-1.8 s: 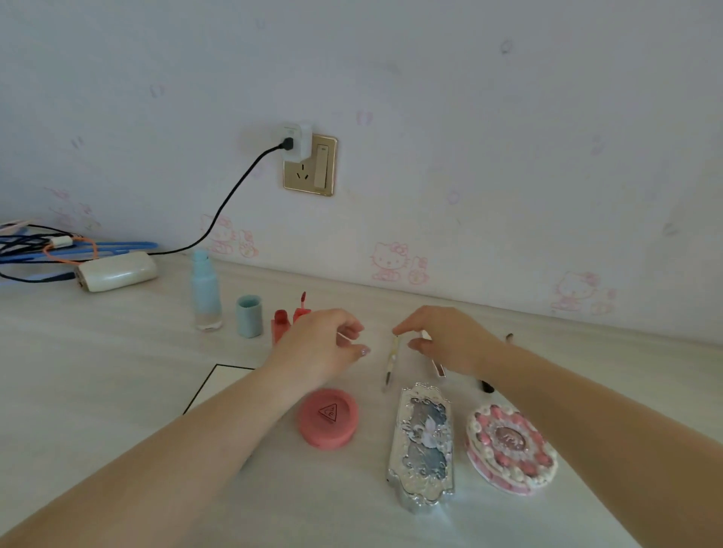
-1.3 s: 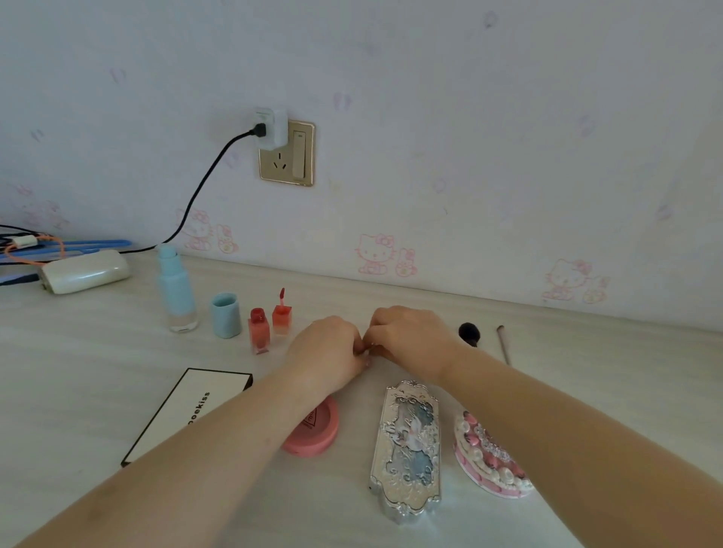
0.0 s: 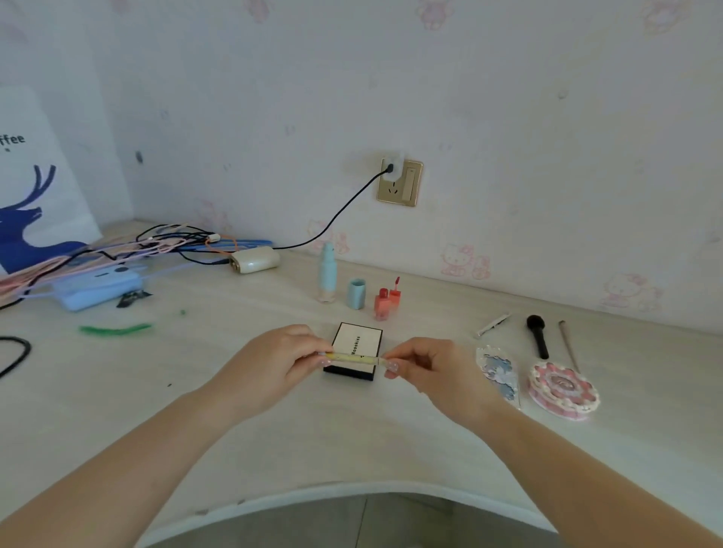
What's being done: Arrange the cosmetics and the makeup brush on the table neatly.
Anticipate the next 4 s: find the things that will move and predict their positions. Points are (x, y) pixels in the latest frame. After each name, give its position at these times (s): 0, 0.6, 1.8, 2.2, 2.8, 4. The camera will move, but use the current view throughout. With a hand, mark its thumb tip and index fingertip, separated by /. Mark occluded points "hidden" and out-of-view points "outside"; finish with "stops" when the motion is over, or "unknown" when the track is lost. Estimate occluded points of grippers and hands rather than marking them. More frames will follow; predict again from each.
slim yellow eyebrow pencil: (348, 357) (297, 380) (310, 386) stops
clear pencil cap: (384, 363) (397, 393) (369, 384) stops
silver mascara wand with black collar: (486, 330) (486, 330) (486, 330) (486, 330) (486, 330) (456, 300)
silver mascara tube: (500, 320) (500, 320) (500, 320) (500, 320) (500, 320) (508, 288)
left hand: (327, 354)/(335, 355) (269, 378)/(279, 380) (297, 381)/(306, 366) (346, 361)/(351, 338) (487, 327)/(479, 313) (472, 310)/(472, 294)
right hand: (387, 360)/(382, 365) (394, 396)/(391, 394) (372, 381)/(371, 387) (416, 352)/(412, 342) (543, 314)/(528, 312) (469, 301)/(463, 298)

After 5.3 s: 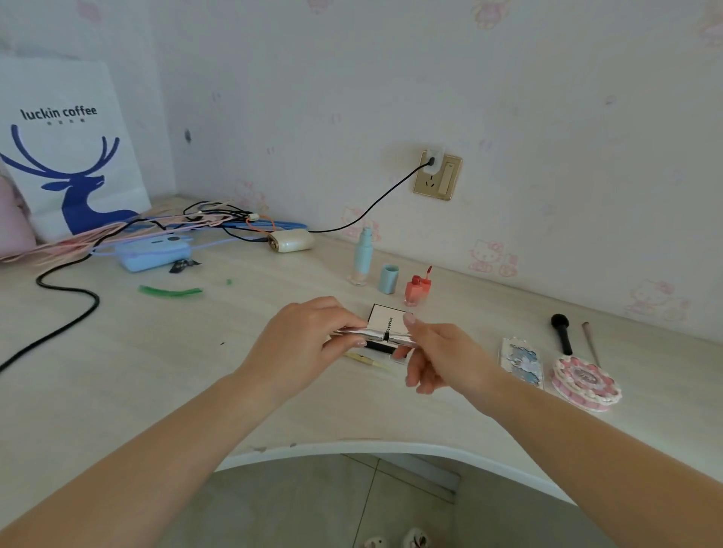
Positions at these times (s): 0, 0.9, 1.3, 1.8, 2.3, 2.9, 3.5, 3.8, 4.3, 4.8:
silver mascara wand with black collar: (359, 333) (335, 363) (343, 361) stops
silver mascara tube: (401, 339) (388, 378) (397, 380) (397, 382) (387, 380) stops
black powder brush: (563, 333) (563, 333) (563, 333) (563, 333) (563, 333) (563, 333) (559, 331) (562, 324) (532, 319) (376, 364)
left hand: (361, 339)/(367, 326) (323, 372)/(329, 360) (329, 367)/(336, 355) (333, 366)/(340, 351) (347, 327)/(352, 312) (540, 332)/(531, 323) (566, 344)/(541, 332) (544, 325)/(542, 324) (492, 316)/(505, 309) (337, 357)/(352, 349)
right hand: (398, 316)/(390, 353) (381, 382)/(383, 375) (390, 380)/(391, 376) (389, 382)/(392, 371) (423, 348)/(430, 341) (617, 324)/(609, 314) (566, 328)/(548, 318) (565, 325)/(563, 322) (544, 328)/(553, 314) (395, 378)/(397, 365)

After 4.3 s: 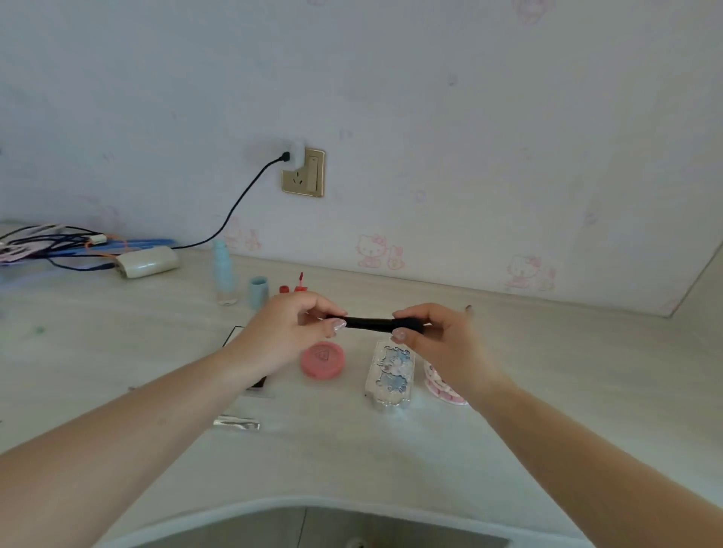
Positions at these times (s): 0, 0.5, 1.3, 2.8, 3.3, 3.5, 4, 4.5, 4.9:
black powder brush: (376, 324) (187, 417) (183, 439) hidden hidden hidden hidden (192, 438) (192, 438)
thin pink eyeshadow brush: (468, 310) (468, 310) (468, 310) (468, 310) (474, 335) (471, 334) (466, 309) (326, 367) (162, 457)
left hand: (340, 326)/(347, 318) (135, 418)/(144, 407) (131, 440)/(143, 422) (479, 342)/(462, 330) (465, 334)/(463, 333) (458, 329)/(456, 331) (443, 309)/(452, 309) (282, 368)/(303, 361) (101, 455)/(112, 454)
right hand: (391, 332)/(391, 318) (213, 428)/(202, 417) (203, 452)/(199, 439) (502, 336)/(477, 320) (488, 325)/(471, 321) (485, 325)/(472, 324) (482, 315)/(476, 315) (384, 375)/(382, 371) (243, 456)/(228, 459)

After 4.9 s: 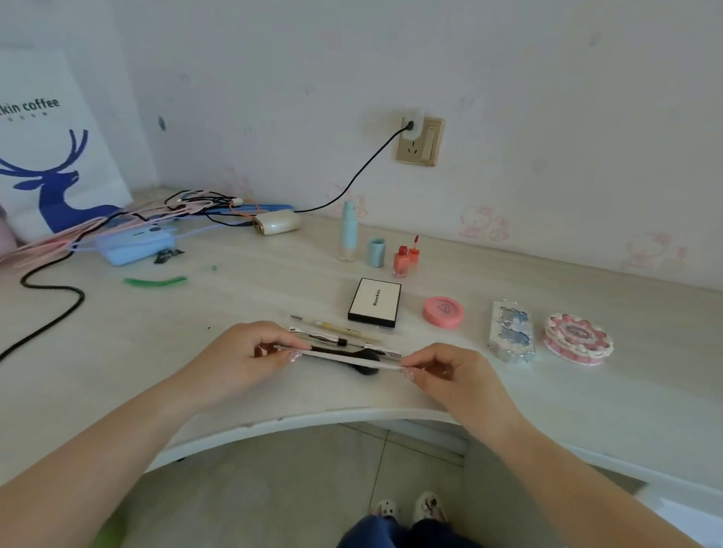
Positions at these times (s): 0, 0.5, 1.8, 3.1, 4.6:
thin pink eyeshadow brush: (349, 359) (336, 371) (349, 388) stops
black and cream contour palette: (375, 302) (375, 302) (376, 301) (366, 237) (495, 253)
left hand: (298, 355)/(314, 352) (284, 365)/(290, 362) (374, 299)/(353, 287) (367, 241)/(372, 227) (458, 238)/(470, 245)
right hand: (403, 372)/(399, 369) (383, 385)/(380, 385) (410, 309)/(383, 264) (363, 252)/(359, 216) (522, 220)/(509, 247)

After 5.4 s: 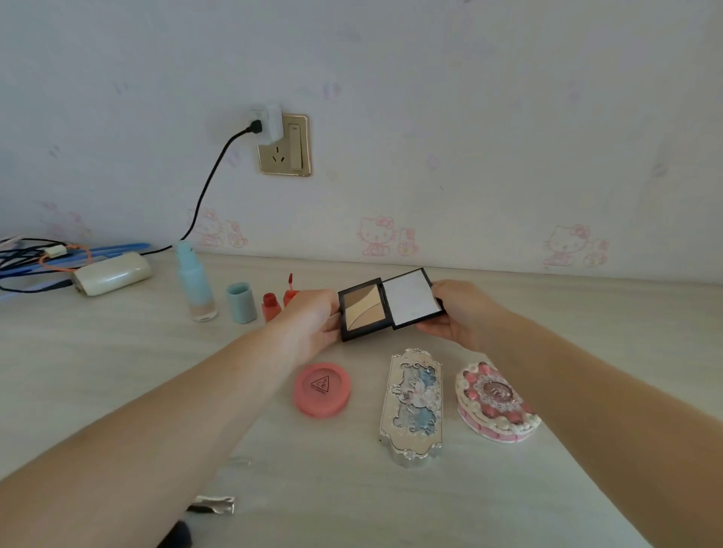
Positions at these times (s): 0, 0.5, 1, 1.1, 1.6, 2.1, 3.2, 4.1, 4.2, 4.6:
black and cream contour palette: (387, 304) (387, 316) stops
round pink blush compact: (322, 389) (322, 389) (322, 389) (322, 389) (323, 386) (322, 377) (494, 342) (509, 306) (502, 308) (497, 318)
left hand: (338, 312)/(346, 301) (341, 313)/(347, 305) (341, 313)/(348, 308) (345, 315)/(350, 316) (319, 412)/(313, 339) (330, 405)/(315, 331) (525, 388)/(484, 309) (506, 328)/(476, 299) (497, 329)/(470, 308) (490, 340)/(465, 316)
right hand: (432, 298)/(414, 290) (424, 308)/(413, 307) (413, 314)/(435, 333) (413, 311)/(439, 332) (330, 356)/(328, 322) (311, 392)/(314, 365) (521, 314)/(494, 326) (556, 284)/(535, 292) (544, 286)/(526, 295) (534, 295)/(521, 304)

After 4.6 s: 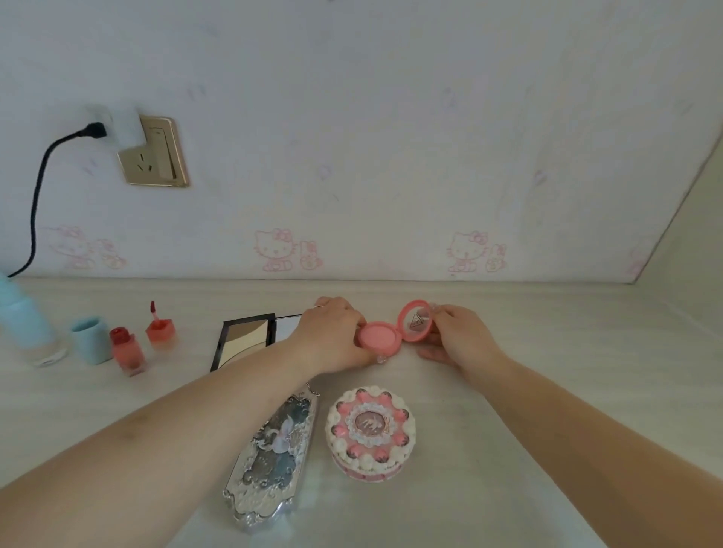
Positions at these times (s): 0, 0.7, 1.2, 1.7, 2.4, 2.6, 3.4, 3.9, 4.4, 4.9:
ornate silver eyeshadow palette: (272, 455) (291, 428) (262, 449) (107, 536) (51, 547) outside (193, 490) (193, 469) (176, 485) (176, 485)
left hand: (385, 358)/(365, 333) (325, 460)/(295, 394) (277, 496)/(245, 455) outside/(102, 481) (45, 507)/(135, 471) (78, 490)/(151, 483) (115, 458)/(112, 412) (139, 436)/(154, 393) (138, 423)/(144, 375) (342, 470)/(347, 417)
right hand: (429, 307)/(417, 317) (369, 412)/(348, 377) (296, 468)/(264, 432) (142, 531)/(157, 456) outside (74, 533)/(166, 546) (241, 419)/(236, 461) (247, 399)/(249, 442) (268, 376)/(271, 402) (395, 409)/(393, 375)

